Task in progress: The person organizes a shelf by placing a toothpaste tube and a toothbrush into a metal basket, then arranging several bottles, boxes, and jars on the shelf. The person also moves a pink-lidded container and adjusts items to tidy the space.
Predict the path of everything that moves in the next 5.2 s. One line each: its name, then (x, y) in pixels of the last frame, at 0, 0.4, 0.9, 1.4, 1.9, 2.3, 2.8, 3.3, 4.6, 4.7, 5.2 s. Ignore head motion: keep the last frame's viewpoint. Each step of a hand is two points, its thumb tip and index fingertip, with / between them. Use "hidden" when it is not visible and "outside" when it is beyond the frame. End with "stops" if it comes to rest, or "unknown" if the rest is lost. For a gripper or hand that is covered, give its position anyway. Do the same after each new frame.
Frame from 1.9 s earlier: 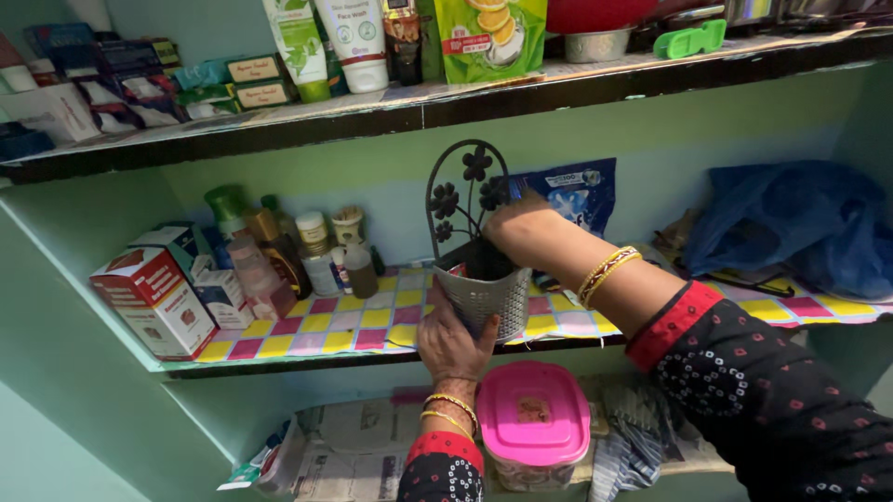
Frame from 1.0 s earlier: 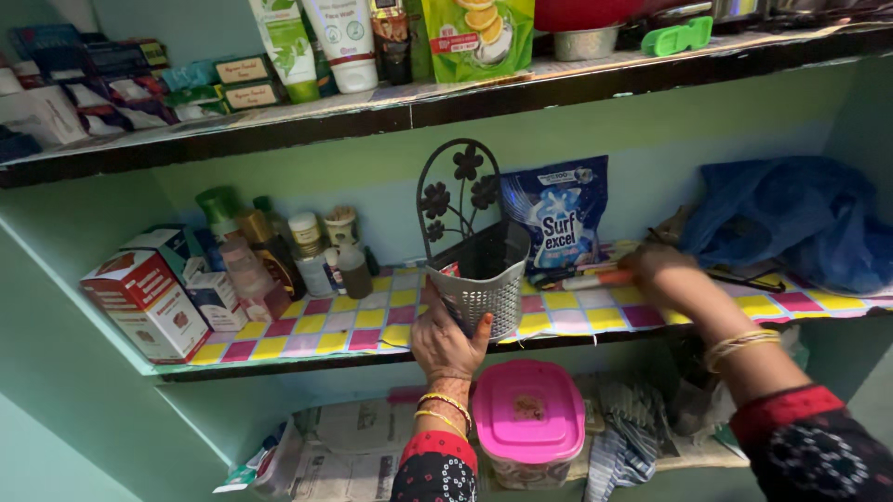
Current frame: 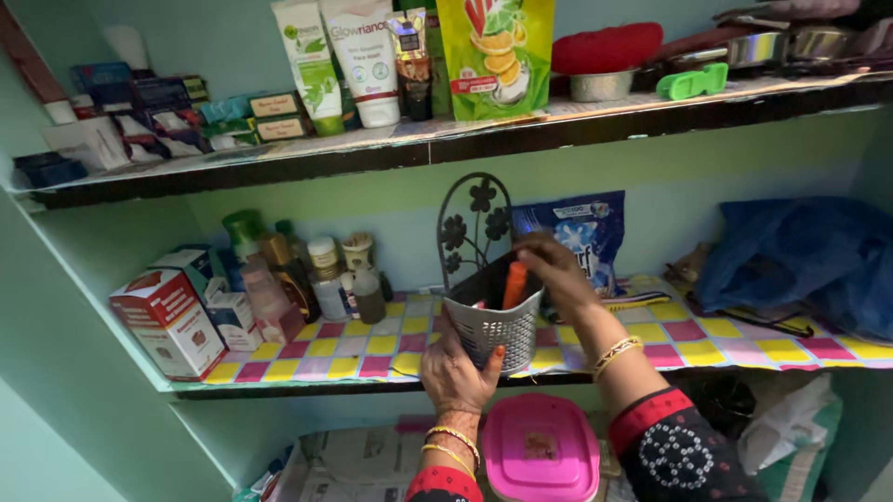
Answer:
orange-handled razor: (515, 286) (526, 288) (526, 288) (526, 284) (519, 285) (513, 278) (514, 263) (506, 269) (498, 298) stops
left hand: (506, 346)/(440, 306) (503, 345)/(438, 308) (480, 341)/(430, 307) (512, 289)/(535, 278) (512, 289)/(542, 269) (509, 281)/(521, 268) (528, 220)/(493, 214) (518, 223)/(481, 220) (498, 285)/(444, 256) (509, 319)/(420, 282) (495, 322)/(432, 297)
right hand: (522, 256)/(516, 251) (555, 255)/(532, 252) (603, 302)/(615, 290) (608, 300)/(616, 291) (588, 307)/(615, 289) (605, 295)/(615, 287) (603, 293)/(614, 285) (597, 295)/(612, 287) (592, 307)/(618, 286) (591, 309)/(616, 286) (575, 321)/(613, 292)

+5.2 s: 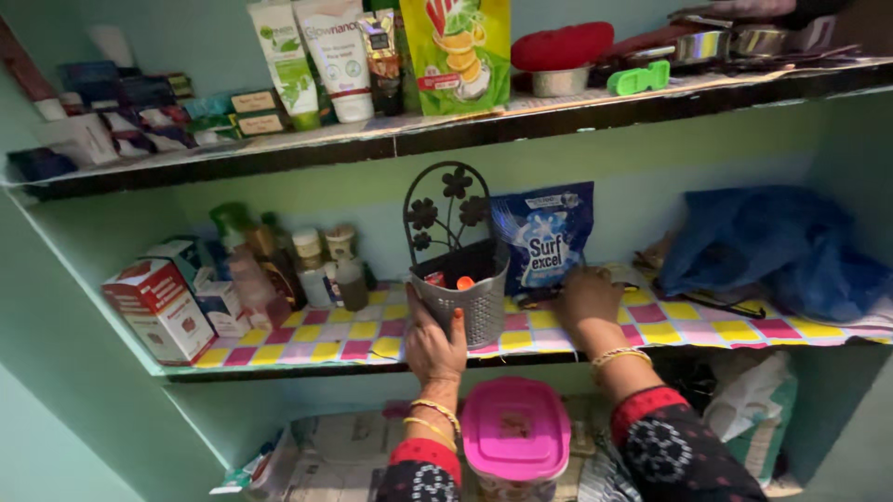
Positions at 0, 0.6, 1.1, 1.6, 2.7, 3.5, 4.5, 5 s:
yellow and black toothbrush: (621, 287) (563, 263) (496, 235) (493, 257) (487, 265) stops
left hand: (461, 307)/(403, 285) (454, 310)/(404, 286) (457, 310)/(407, 288) (487, 319)/(411, 286) (487, 316)/(409, 288) (488, 322)/(405, 286) stops
right hand: (540, 306)/(576, 279) (604, 313)/(594, 297) (508, 225)/(508, 217) (494, 242)/(508, 245) (541, 264)/(542, 262) (577, 302)/(566, 279) (556, 303)/(559, 294) (559, 304)/(553, 291)

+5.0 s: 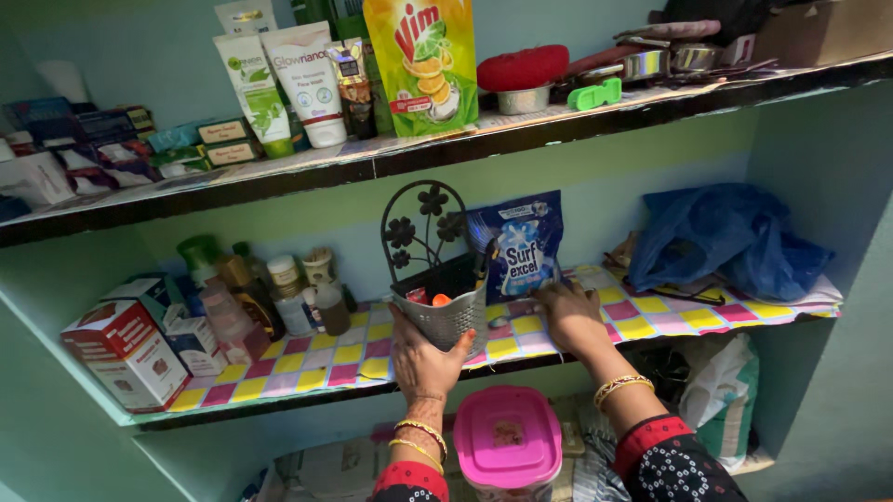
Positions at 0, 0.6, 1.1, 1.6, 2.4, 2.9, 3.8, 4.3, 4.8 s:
purple and blue toothbrush: (537, 301) (549, 293) (551, 289) (557, 242) (458, 268) (451, 262) (459, 276) (461, 273) (469, 275)
left hand: (472, 333)/(387, 306) (467, 335)/(382, 305) (452, 347)/(394, 310) stops
right hand: (541, 307)/(535, 295) (544, 302)/(546, 293) (564, 290)/(558, 278) (542, 253)/(548, 243) (472, 240)/(479, 211) (457, 239)/(449, 210) (471, 255)/(467, 223) (466, 243)/(474, 221) (510, 264)/(511, 237)

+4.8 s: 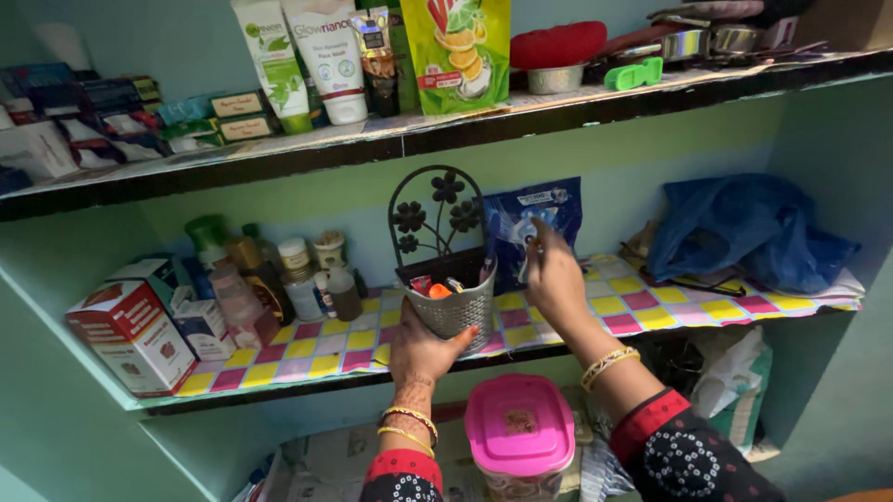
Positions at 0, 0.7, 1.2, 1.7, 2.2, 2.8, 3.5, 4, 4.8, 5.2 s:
grey metal basket with flower handle: (449, 291) (467, 289) (480, 297) stops
yellow and black toothbrush: (455, 284) (455, 284) (470, 273) (473, 254) (474, 256) (474, 263) hidden hidden hidden hidden
purple and blue toothbrush: (488, 261) (488, 261) (488, 261) (488, 261) (488, 261) (488, 261) (488, 261) (488, 261) (488, 261) (511, 241)
left hand: (475, 332)/(408, 292) (462, 304)/(411, 267) (466, 288)/(486, 265) (477, 223)/(467, 210) (466, 223)/(477, 192) (472, 239)/(471, 224) (468, 289)/(471, 277) (488, 271)/(467, 282) (496, 260)/(465, 247) (490, 237)/(466, 236)
right hand: (533, 246)/(535, 219) (538, 290)/(540, 293) (535, 296)/(537, 289) stops

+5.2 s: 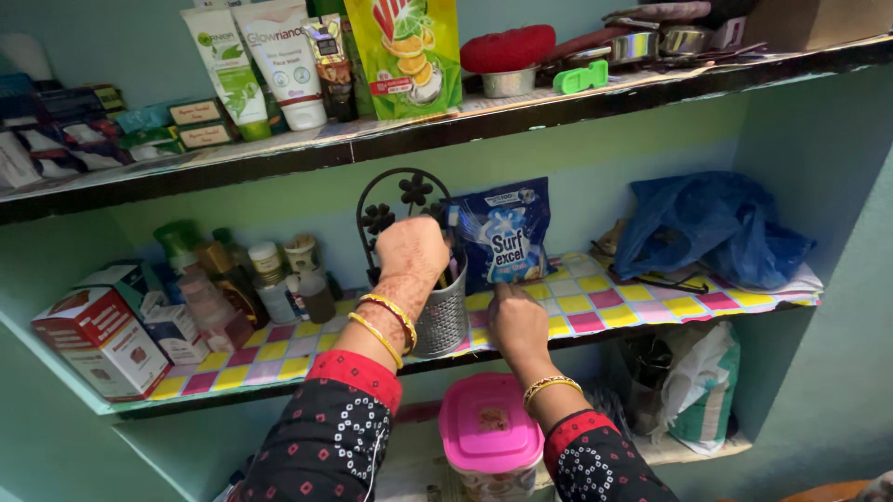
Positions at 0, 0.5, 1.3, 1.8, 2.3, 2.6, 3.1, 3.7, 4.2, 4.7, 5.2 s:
grey metal basket with flower handle: (434, 300) (434, 300) (434, 300) (434, 300) (425, 293) (420, 293) (427, 297) (437, 302) (433, 305) (309, 497) (311, 457)
yellow and black toothbrush: hidden (447, 267) (387, 282) (381, 281) (375, 280) (375, 280) (375, 280) (375, 280) (375, 280) (375, 280) hidden
purple and blue toothbrush: (452, 244) (454, 252) (404, 279) (391, 279) stops
left hand: (451, 240)/(429, 240) (454, 228)/(451, 194) (380, 252)/(382, 245) (378, 248)/(323, 229) (462, 312)/(368, 291) (455, 319)/(370, 295) (449, 342)/(375, 324) (444, 322)/(405, 286) (417, 313)/(392, 302) outside (319, 479)/(301, 472)
right hand: (497, 298)/(498, 294) (498, 299)/(499, 297) (497, 300)/(499, 296) (500, 297)/(502, 296) (498, 297)/(501, 295) (498, 299)/(500, 297) (498, 303)/(499, 299) (496, 306)/(499, 301) (492, 307)/(498, 303) (487, 303)/(493, 301) (459, 301)/(475, 308)

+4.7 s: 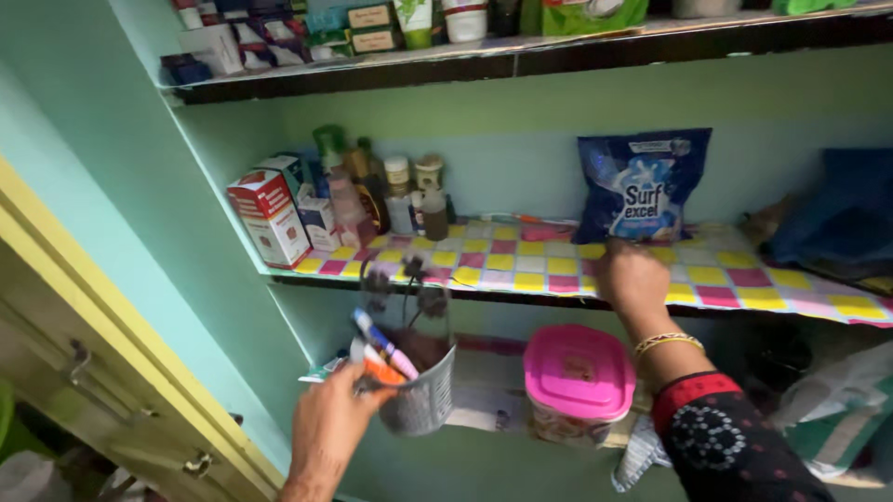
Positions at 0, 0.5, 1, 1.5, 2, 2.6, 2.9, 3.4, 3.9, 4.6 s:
grey metal basket with flower handle: (412, 374) (406, 353) (380, 329) (365, 324) stops
blue Surf Excel packet: (640, 188) (640, 188) (640, 188) (640, 188) (640, 188) (640, 188) (639, 193) (719, 197) stops
small pink comb: (547, 233) (547, 233) (547, 233) (547, 233) (547, 233) (547, 233) (547, 233) (547, 233) (535, 237) (626, 260)
left hand: (394, 390)/(374, 376) (406, 373)/(392, 363) (378, 335)/(363, 332) (356, 320)/(348, 327) (432, 366)/(433, 354) (487, 236)/(481, 250) (483, 238)/(479, 252) (482, 245)/(478, 250) stops
right hand: (605, 255)/(611, 255) (576, 245)/(591, 257) (554, 250)/(564, 258) (555, 250)/(563, 259) (560, 254)/(567, 262) (567, 266)/(571, 269) (563, 247)/(563, 223) (662, 245)/(656, 243) (551, 241)/(546, 225) (634, 262)/(641, 244)

